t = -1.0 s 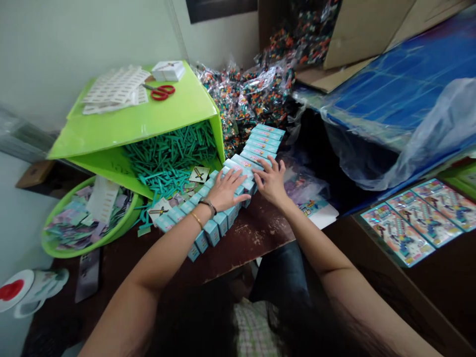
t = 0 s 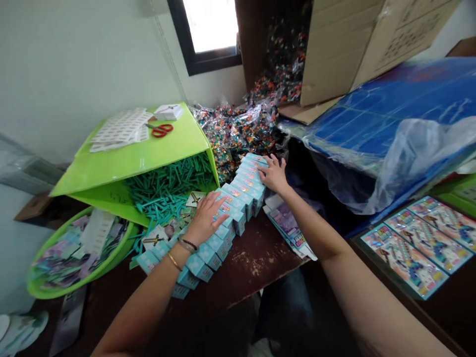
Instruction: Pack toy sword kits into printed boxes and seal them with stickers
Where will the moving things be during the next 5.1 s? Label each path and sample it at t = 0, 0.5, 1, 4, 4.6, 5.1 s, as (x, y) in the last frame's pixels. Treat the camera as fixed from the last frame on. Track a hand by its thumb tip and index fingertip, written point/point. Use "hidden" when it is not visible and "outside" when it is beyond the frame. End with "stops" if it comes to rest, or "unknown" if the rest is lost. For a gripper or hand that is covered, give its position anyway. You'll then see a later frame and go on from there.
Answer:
row of teal toy boxes: (219, 216) (228, 211) (217, 219) hidden (201, 237) (223, 223)
left hand: (227, 211)/(227, 197) (197, 195)/(204, 186) (105, 260)/(120, 242) unknown
right hand: (260, 169)/(257, 167) (253, 168)/(255, 163) (172, 290)/(164, 265) unknown

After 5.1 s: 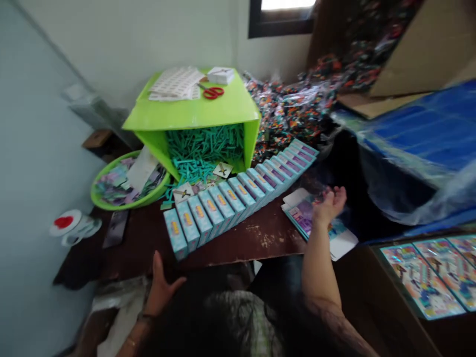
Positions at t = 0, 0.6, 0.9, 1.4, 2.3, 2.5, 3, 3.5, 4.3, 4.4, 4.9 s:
nearly empty white sticker sheet: (142, 170) (142, 170) (149, 166) (154, 182) (175, 246) (186, 267) (192, 278) (185, 271) (170, 284) (168, 280) (161, 278)
left hand: (181, 273)/(153, 250) (155, 197)/(159, 196) (136, 177)/(123, 181) unknown
right hand: (330, 192)/(339, 186) (293, 222)/(290, 217) (297, 226)/(292, 221) (258, 203)/(261, 191) (219, 245)/(220, 212) (219, 279)/(216, 251) (224, 280)/(220, 260) (220, 273)/(215, 261) (193, 264)/(199, 252) (190, 264)/(196, 252) (175, 270)/(179, 260)

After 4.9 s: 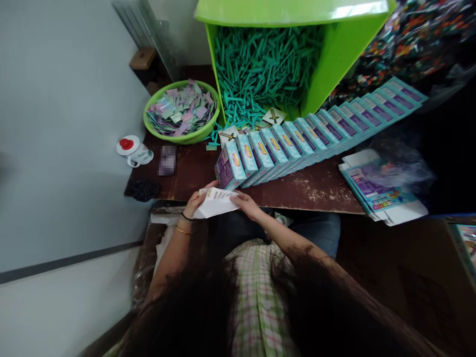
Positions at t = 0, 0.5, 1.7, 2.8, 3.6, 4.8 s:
nearly empty white sticker sheet: (216, 202) (212, 213) (221, 209) (255, 218) (247, 226) (231, 217)
left hand: (208, 191)/(216, 183) (194, 200)/(204, 199) (209, 196)/(214, 200) (251, 198)/(248, 203) (247, 203)/(243, 208) (227, 200)/(225, 205)
right hand: (228, 198)/(227, 194) (241, 192)/(238, 163) (241, 212)/(235, 190) (273, 196)/(269, 192) (256, 206)/(245, 194) (232, 155)/(226, 135)

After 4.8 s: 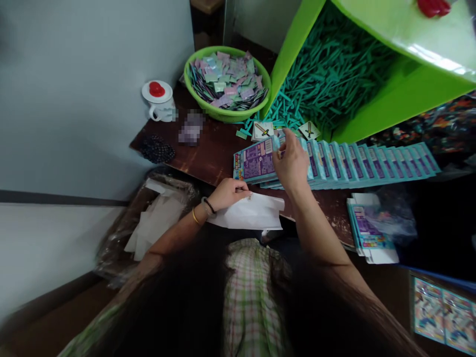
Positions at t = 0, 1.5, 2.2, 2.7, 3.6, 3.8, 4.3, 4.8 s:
nearly empty white sticker sheet: (251, 211) (281, 219) (283, 220) (279, 220) (286, 210) (289, 211) (297, 214) (295, 214)
left hand: (252, 194)/(246, 197) (279, 200)/(262, 202) (281, 203)/(267, 204) (275, 205)/(261, 205) (287, 201)/(271, 199) (289, 193)/(270, 197) (297, 196)/(279, 200) (297, 196)/(279, 201)
right hand: (274, 150)/(280, 128) (299, 207)/(291, 201) (293, 211)/(291, 195) (299, 151)/(309, 128) (298, 208)/(291, 200) (304, 210)/(297, 202) (310, 215)/(303, 210) (311, 212)/(303, 211)

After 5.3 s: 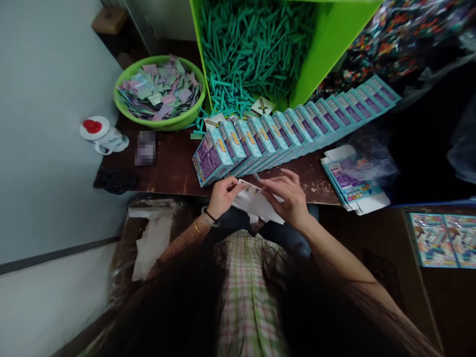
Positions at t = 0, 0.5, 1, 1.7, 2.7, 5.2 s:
left hand: (249, 183)/(238, 191) (247, 182)/(237, 192) (249, 182)/(237, 192) (240, 182)/(232, 192) (247, 181)/(237, 192) (115, 267)/(115, 269)
right hand: (261, 191)/(253, 180) (260, 198)/(254, 178) (254, 187)/(251, 162) (273, 133)/(290, 99) (251, 183)/(251, 186) (341, 153)/(347, 145)

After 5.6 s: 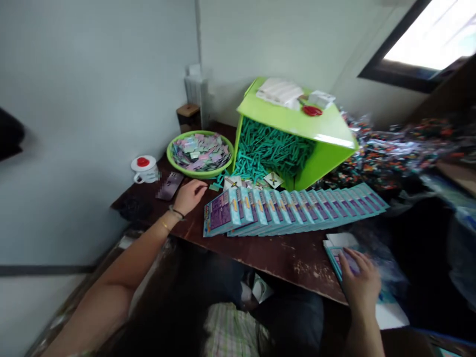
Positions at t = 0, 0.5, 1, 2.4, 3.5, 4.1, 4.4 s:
full white sticker sheet: (280, 91) (289, 85) (355, 80) (287, 293) (273, 290) (269, 307) (267, 305)
left hand: (203, 185)/(204, 186) (277, 96)/(282, 91) (323, 82)/(328, 83) (276, 264)/(265, 254) (247, 260)/(244, 265) (271, 282)/(275, 280) (273, 283)/(275, 285)

